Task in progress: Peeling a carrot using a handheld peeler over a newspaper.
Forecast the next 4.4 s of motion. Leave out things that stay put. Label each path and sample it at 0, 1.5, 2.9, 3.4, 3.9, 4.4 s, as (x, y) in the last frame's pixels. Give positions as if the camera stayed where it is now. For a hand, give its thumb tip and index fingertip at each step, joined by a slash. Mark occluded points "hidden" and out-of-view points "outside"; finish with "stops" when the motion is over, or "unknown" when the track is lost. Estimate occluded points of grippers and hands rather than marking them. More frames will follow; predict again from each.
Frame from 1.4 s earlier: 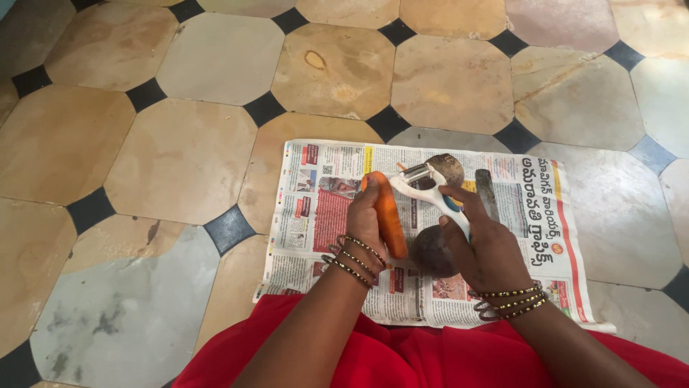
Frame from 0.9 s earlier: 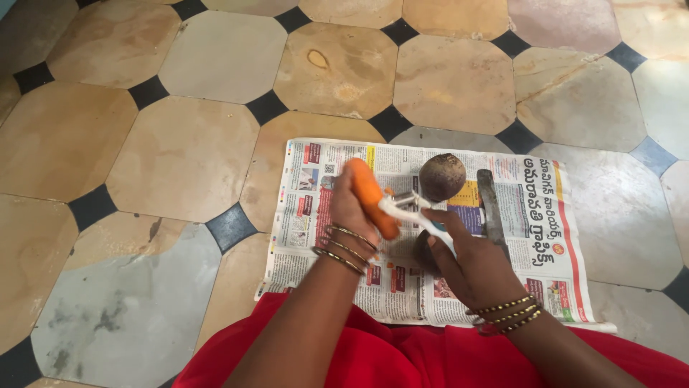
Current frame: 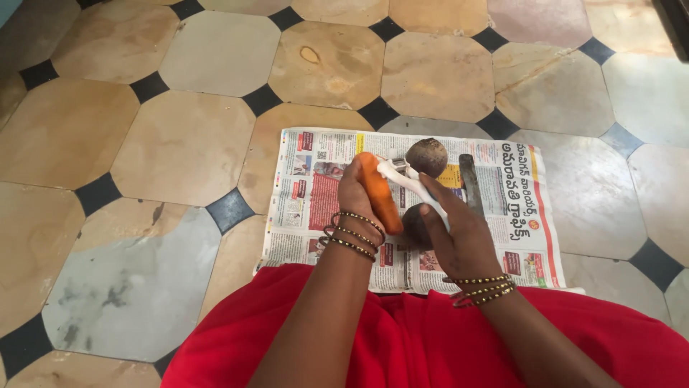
orange carrot: (380, 194) (378, 180) (390, 187) (388, 189) (341, 165) (392, 187)
white handheld peeler: (413, 186) (392, 186) (401, 182) (411, 166) (390, 203) (404, 168)
left hand: (361, 156)/(373, 161) (353, 155)/(380, 158) (370, 158)/(390, 161) (368, 154)/(380, 156) (314, 138)/(331, 142) (367, 154)/(394, 158)
right hand: (424, 210)/(424, 176) (406, 211)/(400, 182) (414, 205)/(412, 179) (423, 191)/(418, 162) (402, 221)/(392, 193) (418, 195)/(412, 164)

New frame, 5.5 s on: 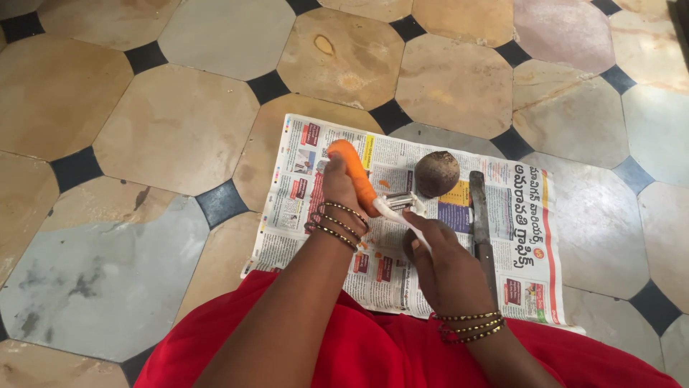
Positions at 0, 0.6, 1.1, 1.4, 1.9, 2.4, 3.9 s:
orange carrot: (357, 177) (384, 199) (373, 194) (381, 211) (374, 205) (391, 217) (429, 275)
white handheld peeler: (404, 219) (407, 216) (436, 213) (430, 212) (426, 260) (434, 225) (448, 260)
left hand: (334, 152)/(353, 153) (365, 170)/(388, 177) (351, 160)/(367, 165) (365, 174)/(381, 182) (354, 181)/(375, 183) (371, 189)/(385, 192) (307, 375)/(309, 352)
right hand: (413, 244)/(408, 215) (417, 244)/(413, 213) (438, 253)/(453, 213) (429, 241)/(441, 210) (435, 294)/(440, 257) (446, 257)/(455, 222) (450, 309)/(455, 246)

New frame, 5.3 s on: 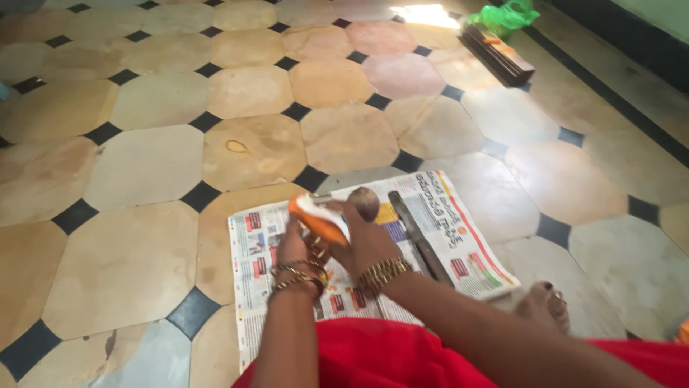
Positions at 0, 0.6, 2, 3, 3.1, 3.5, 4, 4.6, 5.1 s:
orange carrot: (318, 223) (322, 244) (312, 237) (317, 250) (323, 250) (321, 250) (330, 255) (311, 239) (301, 240)
white handheld peeler: (325, 212) (330, 217) (339, 237) (367, 252) (355, 233) (350, 244) (345, 223) (372, 258) (368, 235)
left hand: (290, 214)/(307, 225) (291, 222)/(315, 210) (287, 222)/(309, 215) (289, 229)/(305, 224) (297, 226)/(311, 222) (295, 227)/(315, 225) (299, 224)/(323, 219) (270, 226)/(294, 215) (262, 231)/(286, 220)
right hand: (328, 245)/(336, 201) (337, 232)/(339, 209) (355, 252)/(349, 224) (382, 278)/(371, 245) (368, 255)/(362, 226) (369, 267)/(359, 238) (362, 248)/(354, 218) (388, 282)/(374, 251) (386, 260)/(376, 228)

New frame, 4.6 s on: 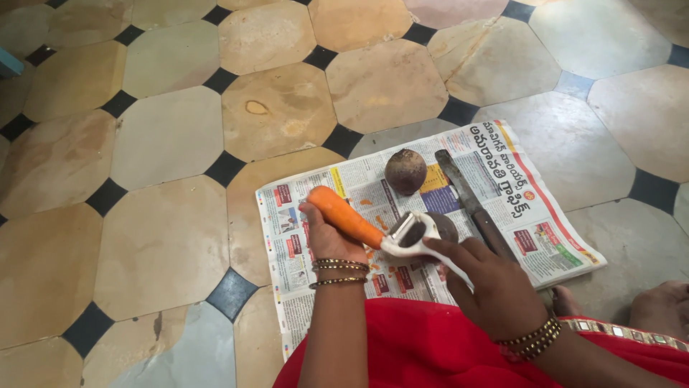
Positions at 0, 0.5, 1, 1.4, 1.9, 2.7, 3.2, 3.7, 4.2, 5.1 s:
orange carrot: (347, 218) (335, 221) (343, 212) (366, 221) (349, 213) (351, 208) (383, 220) (335, 207) (352, 208) (359, 212)
white handheld peeler: (424, 247) (419, 222) (400, 240) (408, 217) (404, 247) (422, 237) (400, 200) (434, 234) (397, 219) (395, 227)
left hand: (299, 207)/(324, 191) (291, 215)/(316, 199) (305, 199)/(331, 186) (324, 200)/(347, 189) (310, 204)/(335, 188) (319, 195)/(343, 185) (346, 187)/(366, 177) (291, 197)/(325, 186) (311, 191)/(341, 180) (320, 187)/(340, 182)
right hand: (445, 276)/(426, 239) (444, 253)/(429, 214) (424, 264)/(408, 239) (429, 242)/(425, 211) (426, 274)/(414, 244) (443, 265)/(433, 233) (422, 223)/(417, 190) (455, 271)/(454, 225) (413, 244)/(410, 208) (412, 254)/(408, 219)

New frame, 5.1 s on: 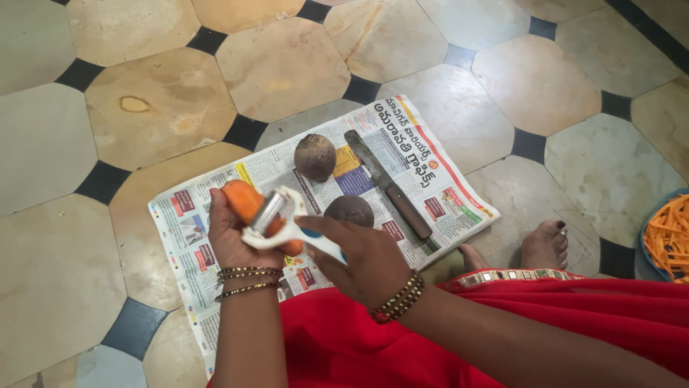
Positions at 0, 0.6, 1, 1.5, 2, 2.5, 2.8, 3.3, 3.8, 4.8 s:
orange carrot: (261, 217) (276, 217) (260, 213) (242, 214) (242, 213) (270, 219) (236, 212) (280, 214) (246, 213) (281, 215)
white handheld peeler: (292, 230) (291, 210) (315, 239) (318, 223) (297, 231) (286, 210) (303, 233) (292, 204) (316, 227) (291, 197)
left hand: (208, 195)/(235, 186) (235, 202)/(258, 181) (218, 203)/(250, 185) (197, 202)/(224, 186) (202, 199)/(226, 189) (221, 192)/(248, 180) (192, 203)/(226, 190) (239, 193)/(263, 178) (205, 203)/(232, 189) (233, 187)/(260, 175)
right hand: (314, 255)/(305, 219) (310, 238)/(302, 200) (334, 265)/(321, 228) (338, 251)/(328, 214) (322, 256)/(311, 217) (309, 236)/(302, 195) (324, 261)/(314, 224) (313, 232)/(306, 189) (340, 254)/(328, 216) (311, 232)/(304, 188)

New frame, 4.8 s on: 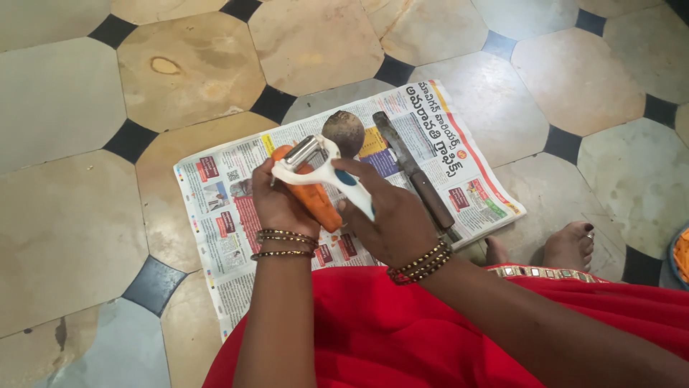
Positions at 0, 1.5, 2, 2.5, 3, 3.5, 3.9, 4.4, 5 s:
orange carrot: (310, 192) (287, 197) (311, 204) (286, 198) (297, 202) (313, 214) (317, 218) (284, 203) (279, 205)
white handheld peeler: (326, 172) (345, 225) (344, 182) (355, 226) (356, 202) (353, 185) (322, 188) (362, 218) (347, 240)
left hand: (265, 159)/(292, 150) (249, 173)/(274, 168) (271, 170)/(289, 164) (243, 175)/(263, 172) (248, 175)/(279, 172) (277, 177)/(301, 176) (280, 179)/(298, 168) (237, 179)/(260, 174) (238, 178)/(263, 172)
right hand: (344, 210)/(340, 165) (363, 255)/(360, 215) (360, 213)/(359, 172) (373, 256)/(369, 219) (376, 231)/(371, 195) (365, 215)/(360, 182) (343, 223)/(336, 183) (375, 248)/(374, 214) (365, 268)/(350, 239)

